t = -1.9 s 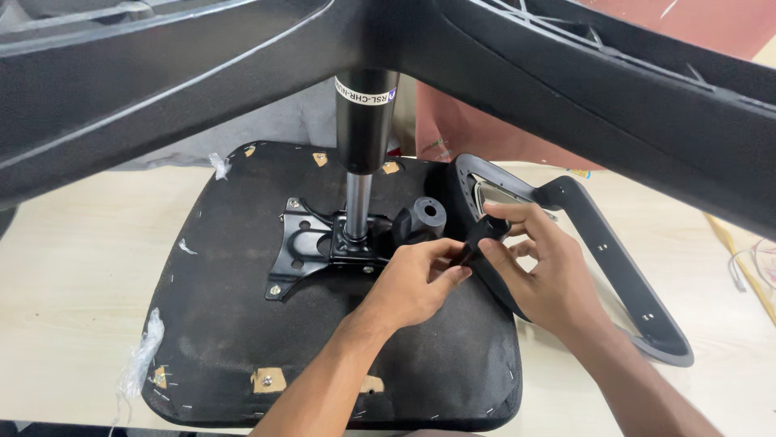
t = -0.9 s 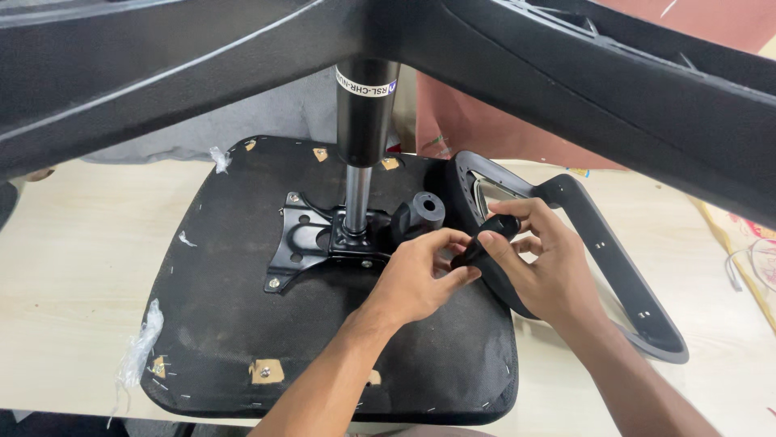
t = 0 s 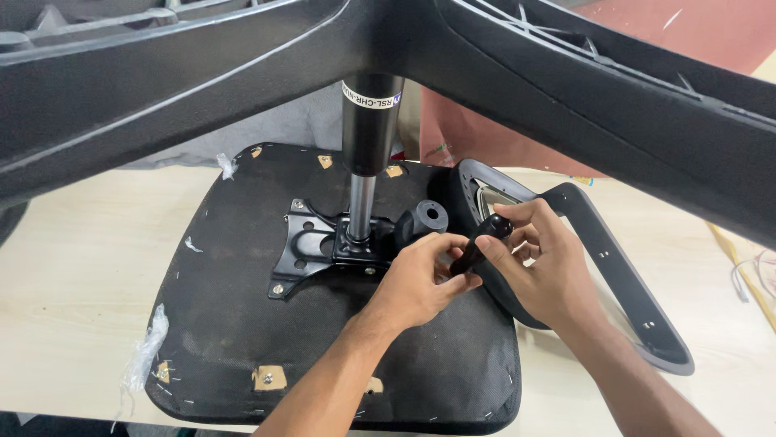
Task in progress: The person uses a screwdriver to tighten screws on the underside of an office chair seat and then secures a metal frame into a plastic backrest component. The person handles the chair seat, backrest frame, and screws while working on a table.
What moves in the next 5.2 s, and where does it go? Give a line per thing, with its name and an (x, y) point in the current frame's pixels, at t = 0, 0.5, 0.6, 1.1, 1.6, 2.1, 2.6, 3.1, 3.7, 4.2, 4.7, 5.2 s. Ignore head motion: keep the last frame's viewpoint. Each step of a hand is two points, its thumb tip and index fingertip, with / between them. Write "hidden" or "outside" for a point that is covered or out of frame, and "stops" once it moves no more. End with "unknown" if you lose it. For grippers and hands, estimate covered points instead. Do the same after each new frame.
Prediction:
left hand: (480, 281)/(468, 248) (471, 277)/(472, 264) (470, 275)/(474, 263) (477, 279)/(468, 263) (464, 274)/(468, 262) (480, 281)/(460, 261) (468, 271)/(466, 259) (479, 278)/(471, 250) (474, 276)/(464, 261) (477, 274)/(467, 244) (474, 277)/(468, 260) (479, 277)/(471, 249)
right hand: (483, 240)/(501, 213) (489, 257)/(486, 219) (487, 252)/(485, 217) (477, 247)/(505, 220) (487, 247)/(493, 216) (474, 247)/(498, 219) (480, 247)/(482, 209) (472, 248)/(485, 219) (469, 255)/(471, 211) (477, 249)/(481, 213) (478, 248)/(488, 210) (482, 242)/(488, 215)

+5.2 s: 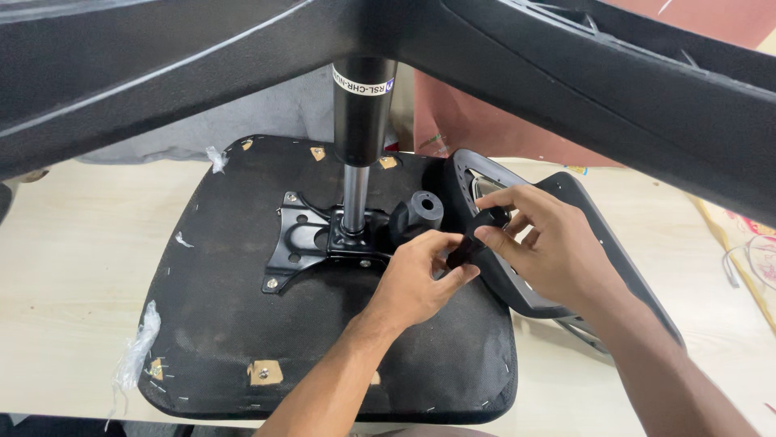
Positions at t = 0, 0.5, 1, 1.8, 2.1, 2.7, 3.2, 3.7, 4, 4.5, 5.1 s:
left hand: (478, 270)/(469, 242) (469, 267)/(465, 252) (461, 261)/(469, 250) (468, 264)/(468, 256) (464, 264)/(473, 256) (470, 264)/(470, 248) (482, 272)/(473, 247) (474, 268)/(474, 253) (470, 262)/(471, 254) (478, 271)/(469, 259) (476, 274)/(465, 250)
right hand: (481, 235)/(486, 208) (468, 239)/(479, 208) (483, 236)/(484, 205) (487, 246)/(481, 216) (483, 240)/(493, 213) (475, 241)/(488, 209) (475, 242)/(491, 217) (472, 245)/(483, 209) (482, 247)/(485, 216) (463, 248)/(500, 228) (468, 244)/(487, 219)

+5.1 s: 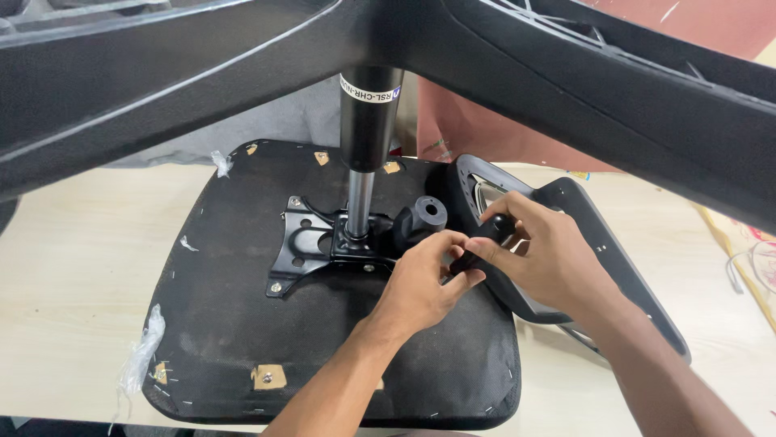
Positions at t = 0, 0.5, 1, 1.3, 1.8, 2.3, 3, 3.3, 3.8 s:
left hand: (477, 277)/(466, 252) (464, 263)/(470, 252) (477, 271)/(468, 257) (475, 267)/(471, 255) (472, 266)/(471, 257) (469, 262)/(475, 260) (477, 272)/(474, 255) (469, 267)/(477, 253) (471, 261)/(472, 261)
right hand: (469, 247)/(488, 222) (480, 252)/(477, 218) (469, 247)/(500, 219) (477, 251)/(473, 220) (474, 251)/(475, 220) (467, 250)/(481, 220) (466, 244)/(488, 220) (474, 248)/(476, 233) (467, 238)/(484, 218)

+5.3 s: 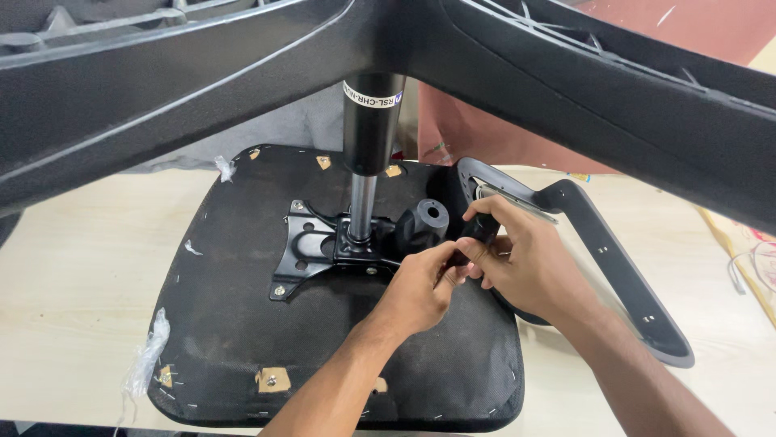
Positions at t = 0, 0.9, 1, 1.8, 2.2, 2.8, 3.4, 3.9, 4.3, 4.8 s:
black-handled screwdriver: (475, 235) (477, 244) (479, 243) (480, 244) (480, 242) (470, 238) (484, 239) (491, 266) (478, 314) (506, 347)
left hand: (466, 265)/(470, 265) (470, 269)/(478, 259) (469, 268)/(474, 261) (470, 273)/(474, 272) (468, 272)/(472, 272) (459, 267)/(467, 265) (468, 270)/(469, 251) (435, 268)/(440, 252) (430, 296)/(433, 293) (446, 300)/(456, 277)
right hand: (459, 241)/(465, 219) (476, 251)/(477, 232) (472, 249)/(475, 226) (478, 250)/(476, 219) (473, 246)/(474, 229) (458, 241)/(466, 223) (465, 238)/(483, 220) (522, 256)/(540, 253) (538, 340)/(543, 324) (486, 363)/(502, 395)

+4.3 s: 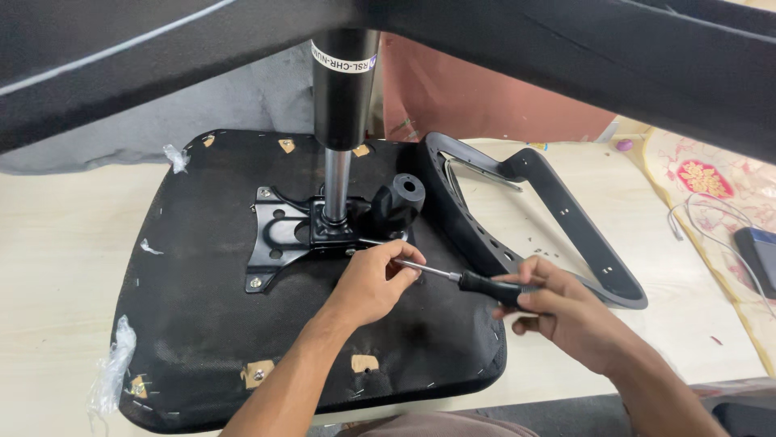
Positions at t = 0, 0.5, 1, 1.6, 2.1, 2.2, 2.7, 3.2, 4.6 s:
black-handled screwdriver: (467, 280) (494, 308) (560, 296) (660, 284) (647, 288) (647, 287) (645, 287) (651, 276) (642, 280)
black plastic backrest frame: (530, 222) (530, 222) (530, 222) (610, 257) (648, 250) (649, 249) (647, 246) (653, 219) (657, 231)
left hand: (420, 269)/(422, 265) (435, 271)/(441, 248) (470, 286)/(477, 276) (540, 299)/(518, 251) (556, 302)/(551, 269) (558, 301)/(553, 270) (581, 277)/(569, 284) (588, 275)/(582, 272) (556, 298)/(543, 296)
right hand: (524, 297)/(527, 282) (477, 325)/(494, 353) (532, 303)/(533, 302) (631, 284)/(615, 276) (625, 294)/(612, 292) (624, 291)/(617, 300) (621, 292)/(627, 304) (637, 292)/(638, 286) (647, 307)/(633, 283)

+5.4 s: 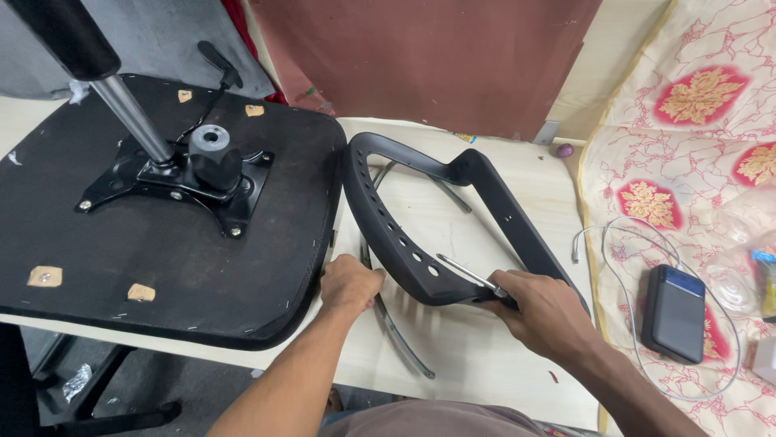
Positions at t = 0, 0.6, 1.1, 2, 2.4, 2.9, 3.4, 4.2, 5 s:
black-handled screwdriver: (500, 291) (509, 271) (536, 256) (571, 257) (570, 254) (532, 192) (580, 185) (595, 253) (594, 253)
black plastic backrest frame: (455, 225) (426, 214) (447, 209) (488, 207) (493, 207) (496, 201) (505, 202) (486, 227) (488, 229)
curved metal frame strip: (366, 249) (364, 223) (392, 184) (448, 174) (450, 162) (455, 162) (499, 151) (531, 178) (520, 181)
left hand: (381, 277)/(370, 287) (369, 226)/(363, 226) (397, 178)/(402, 163) (455, 159)/(466, 169) (472, 163)/(477, 167) (468, 157)/(481, 163) (520, 149)/(533, 162) (556, 222)/(532, 233) (539, 234)/(513, 219)
right hand: (484, 305)/(497, 292) (483, 282)/(498, 268) (497, 260)/(509, 252) (538, 262)/(533, 256) (529, 261)/(538, 229) (482, 223)/(520, 189) (536, 185)/(557, 191) (568, 242)/(555, 250) (567, 241)/(553, 246)

